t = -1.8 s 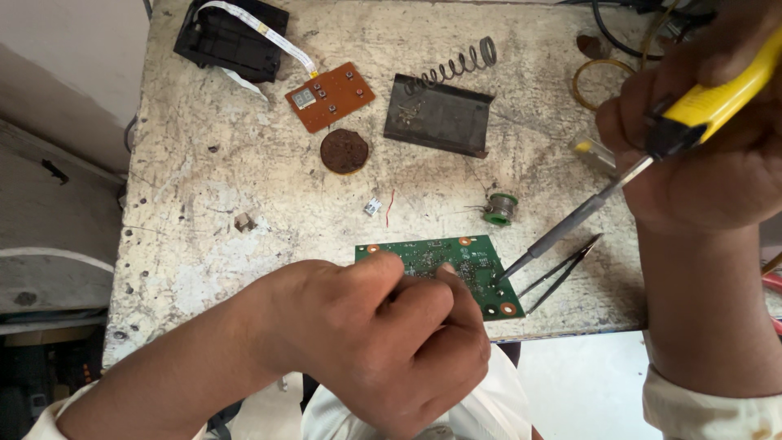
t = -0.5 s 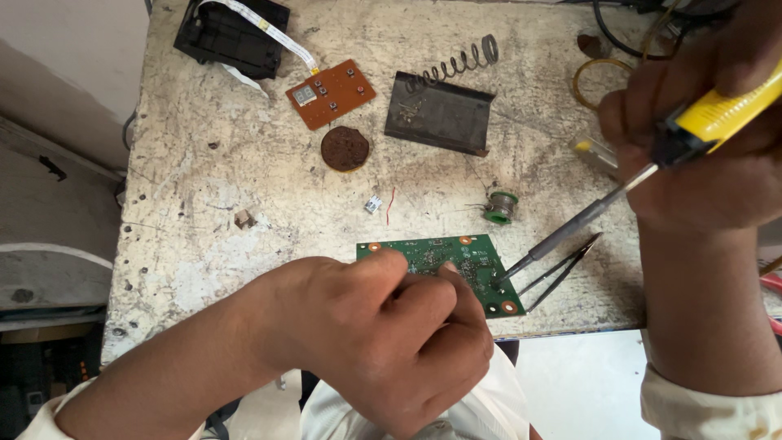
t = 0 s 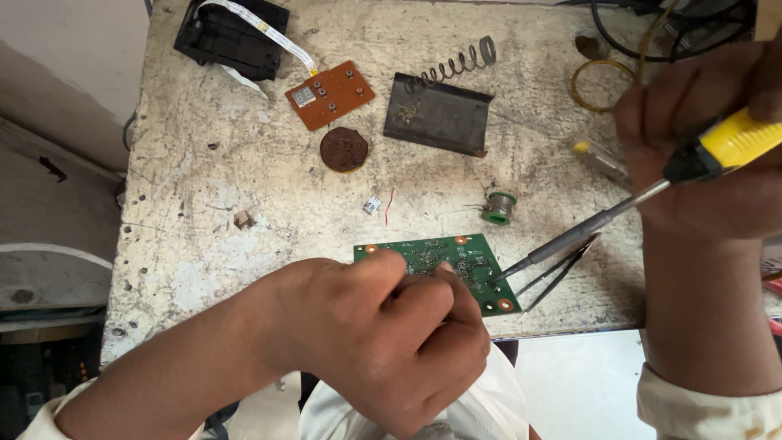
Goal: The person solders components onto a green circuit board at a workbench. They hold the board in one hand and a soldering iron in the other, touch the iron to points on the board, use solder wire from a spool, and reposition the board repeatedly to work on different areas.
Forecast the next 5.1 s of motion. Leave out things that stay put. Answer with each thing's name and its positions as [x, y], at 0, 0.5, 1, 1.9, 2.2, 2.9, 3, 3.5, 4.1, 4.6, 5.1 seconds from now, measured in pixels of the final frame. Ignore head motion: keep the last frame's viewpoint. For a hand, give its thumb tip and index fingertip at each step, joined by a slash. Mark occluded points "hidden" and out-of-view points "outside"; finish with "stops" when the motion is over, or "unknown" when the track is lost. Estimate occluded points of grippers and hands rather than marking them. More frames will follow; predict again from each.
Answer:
green circuit board: [434, 269] [438, 273] [439, 274] [431, 281] [427, 278] [435, 277] [436, 277] [437, 279] [439, 282] [438, 283] [442, 290]
yellow-handled soldering iron: [688, 167] [696, 171] [704, 172] [683, 175] [681, 172] [689, 171] [688, 170] [689, 173] [684, 170] [673, 162] [655, 157]
left hand: [447, 282]/[428, 298] [451, 282]/[425, 307] [448, 295]/[425, 313] [435, 278]/[411, 318] [433, 276]/[409, 314] [446, 282]/[422, 309] [446, 282]/[425, 308] [447, 285]/[429, 308] [444, 280]/[422, 314] stops
right hand: outside/[744, 127] outside/[751, 138] outside/[746, 151] outside/[743, 136] outside/[743, 131] outside/[748, 135] outside/[747, 134] outside/[752, 124] outside/[742, 119] outside/[711, 117] outside/[694, 122]

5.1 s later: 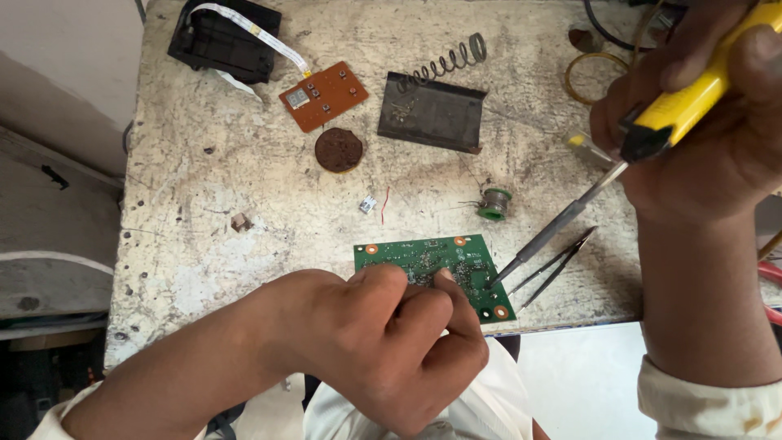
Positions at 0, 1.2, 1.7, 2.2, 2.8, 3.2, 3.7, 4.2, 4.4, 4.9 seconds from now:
green circuit board: [431, 279] [439, 290] [437, 287] [435, 275] [433, 273] [436, 276] [438, 276] [438, 274] [438, 273] [447, 268]
yellow-handled soldering iron: [643, 142] [625, 144] [617, 140] [595, 129] [589, 130] [595, 132] [588, 129] [590, 128] [592, 124] [587, 112]
left hand: [439, 275]/[412, 304] [448, 290]/[428, 312] [448, 287]/[428, 303] [452, 279]/[422, 284] [449, 276]/[423, 282] [447, 278]/[416, 288] [451, 275]/[419, 291] [449, 279]/[425, 292] [451, 277]/[424, 295] [452, 299]/[451, 302]
right hand: [769, 46]/[681, 105] [720, 54]/[659, 108] [708, 54]/[651, 108] [659, 37]/[615, 95] [651, 33]/[605, 89] [656, 38]/[609, 78] [644, 43]/[603, 86] [654, 38]/[614, 87] [655, 36]/[612, 86] [641, 28]/[601, 82]

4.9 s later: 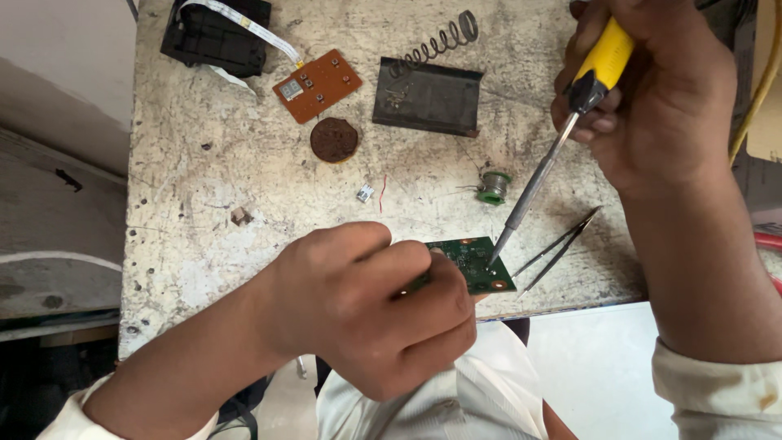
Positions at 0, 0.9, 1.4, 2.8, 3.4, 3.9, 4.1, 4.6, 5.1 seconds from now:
green circuit board: [440, 265] [441, 269] [442, 271] [428, 263] [423, 261] [426, 266] [418, 262] [429, 274] [434, 286]
yellow-handled soldering iron: [586, 94] [576, 104] [581, 107] [702, 201] [713, 372] [607, 365] [659, 311] [631, 72] [774, 46]
left hand: [445, 297]/[444, 299] [448, 290]/[443, 291] [450, 289]/[431, 299] [440, 271]/[418, 281] [441, 264]/[419, 268] [431, 261]/[406, 275] [423, 260]/[403, 284] [453, 294]/[419, 292] [463, 326]/[419, 302]
right hand: [641, 1]/[600, 62] [622, 6]/[581, 66] [627, 10]/[584, 69] [780, 169]/[746, 181] [771, 340]/[738, 306] [728, 393]/[709, 348] [747, 353]/[723, 327] [762, 144]/[743, 189] [777, 159]/[753, 197]

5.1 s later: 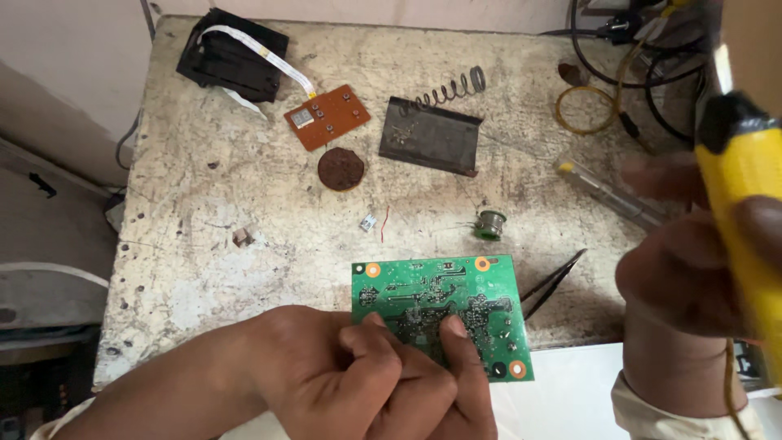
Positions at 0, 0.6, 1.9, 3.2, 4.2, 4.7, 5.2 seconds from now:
green circuit board: [440, 318] [438, 304] [434, 298] [436, 300] [431, 288] stops
yellow-handled soldering iron: [733, 122] [765, 265] [750, 267] [750, 261] [726, 227] [733, 223] [729, 229]
left hand: [467, 358]/[426, 333] [458, 318]/[423, 319] [463, 316]/[422, 316] [457, 313]/[420, 316] [442, 290]/[412, 314] stops
right hand: [740, 218]/[719, 249] [761, 223]/[738, 256] [703, 238]/[754, 263] [747, 224]/[764, 247] outside/[746, 217] outside/[746, 214] [743, 207]/[743, 217]

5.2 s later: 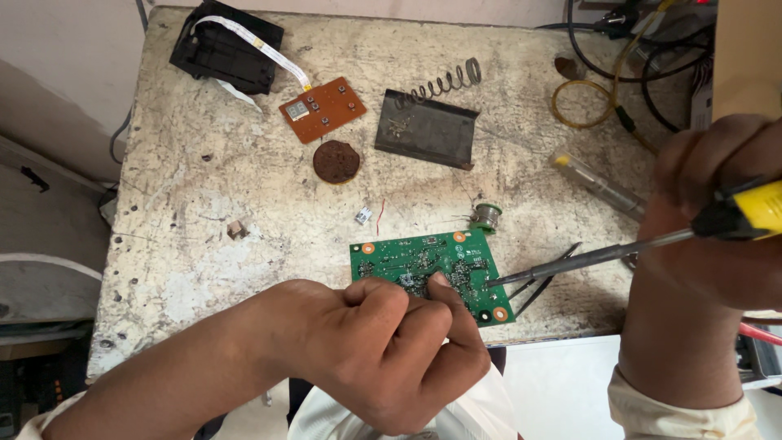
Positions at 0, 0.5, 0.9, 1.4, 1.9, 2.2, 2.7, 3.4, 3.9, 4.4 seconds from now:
green circuit board: [429, 281] [428, 281] [430, 282] [431, 284] [434, 273] [431, 270] [433, 259] [431, 250] [445, 213] [438, 237]
yellow-handled soldering iron: [721, 221] [722, 219] [723, 219] [686, 103] [537, 169] [536, 169] [563, 177] [565, 178] [588, 138] [590, 155]
left hand: [443, 283]/[409, 306] [447, 288]/[411, 308] [441, 290]/[407, 305] [425, 319]/[419, 286] [443, 317]/[424, 284] [448, 319]/[426, 284] [460, 325]/[444, 281] [449, 304]/[435, 272] [459, 338]/[404, 215] [476, 328]/[454, 166]
right hand: [735, 199]/[735, 210] [735, 190]/[738, 204] [737, 204]/[739, 210] [694, 166]/[629, 142] [525, 336]/[578, 229] [515, 331]/[586, 235] [492, 320]/[605, 254] [493, 321]/[603, 261] [546, 266]/[529, 150] [506, 285]/[600, 241]

